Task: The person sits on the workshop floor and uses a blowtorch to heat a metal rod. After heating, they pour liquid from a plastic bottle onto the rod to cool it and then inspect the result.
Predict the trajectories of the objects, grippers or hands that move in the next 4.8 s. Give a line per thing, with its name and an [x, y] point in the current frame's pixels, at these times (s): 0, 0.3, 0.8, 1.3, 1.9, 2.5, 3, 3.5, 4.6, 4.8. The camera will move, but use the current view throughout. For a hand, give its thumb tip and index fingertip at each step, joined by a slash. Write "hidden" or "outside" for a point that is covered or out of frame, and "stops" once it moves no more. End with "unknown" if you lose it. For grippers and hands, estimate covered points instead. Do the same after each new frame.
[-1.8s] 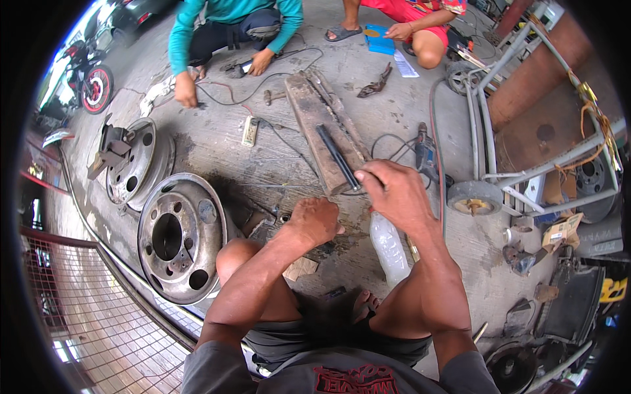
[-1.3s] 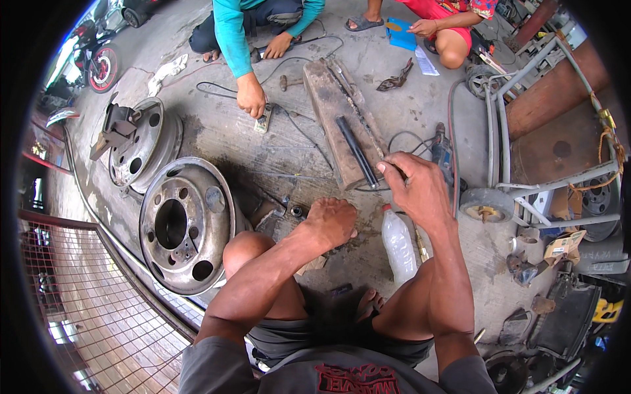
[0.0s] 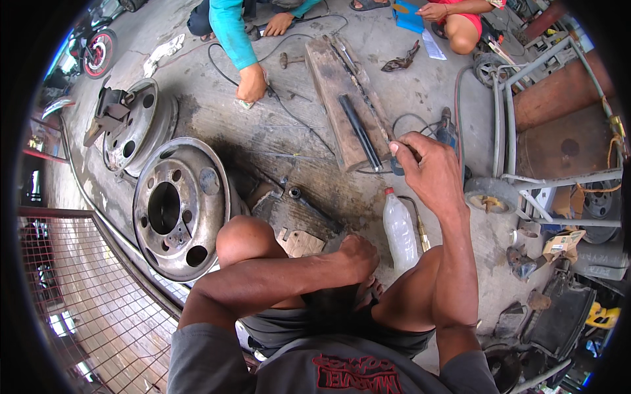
left hand: [363, 271]/[361, 264] [363, 272]/[360, 266] [360, 273]/[357, 268] [361, 270]/[358, 267] [366, 278]/[364, 275] [342, 232]/[350, 201] outside outside outside/[469, 375] unknown
right hand: [398, 148]/[404, 145] [399, 148]/[405, 146] [392, 153]/[406, 154] [387, 159]/[411, 173] [387, 168]/[399, 161] [453, 251]/[455, 239] outside unknown

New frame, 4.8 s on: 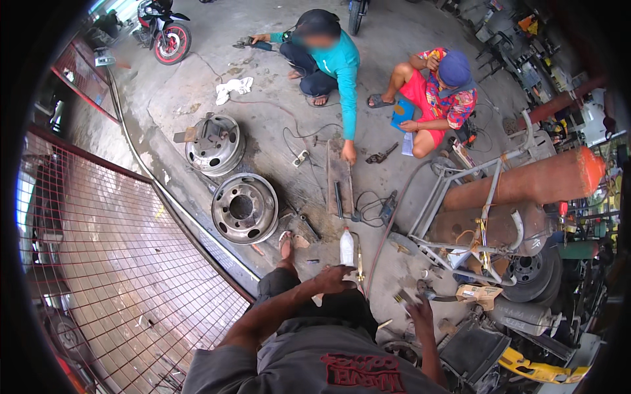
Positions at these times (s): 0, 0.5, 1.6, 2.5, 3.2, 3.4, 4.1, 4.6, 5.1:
small white cigarette pack: [403, 297] [290, 163] [248, 109] [247, 92] [254, 88] [258, 91] [252, 87] [258, 85] [261, 88]
left hand: [350, 288]/[354, 268] [295, 186]/[294, 158] [257, 114]/[244, 103] [253, 99]/[243, 86] [261, 95]/[250, 82] [262, 99]/[253, 84] [259, 94]/[247, 86] [265, 91]/[252, 86] [268, 95]/[256, 88]
right hand: [404, 308]/[409, 299] [297, 171]/[299, 153] [333, 253]/[339, 250] [322, 297]/[338, 303] [327, 289]/[337, 298] [331, 262]/[341, 262] [332, 254]/[341, 254] [342, 265]/[350, 267] [342, 264]/[349, 266]

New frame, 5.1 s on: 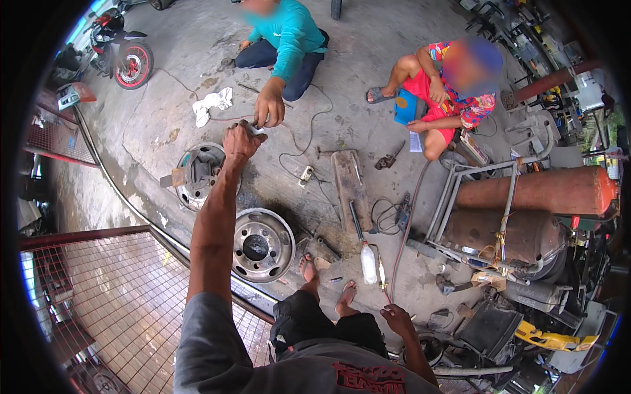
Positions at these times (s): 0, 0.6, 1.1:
small white cigarette pack: [253, 130] [260, 123] [289, 154]
left hand: [264, 138]/[247, 130] [272, 131]/[255, 122] [303, 164]/[280, 150]
right hand: [381, 311]/[386, 308] [384, 309]/[389, 307] [371, 321]/[376, 319]

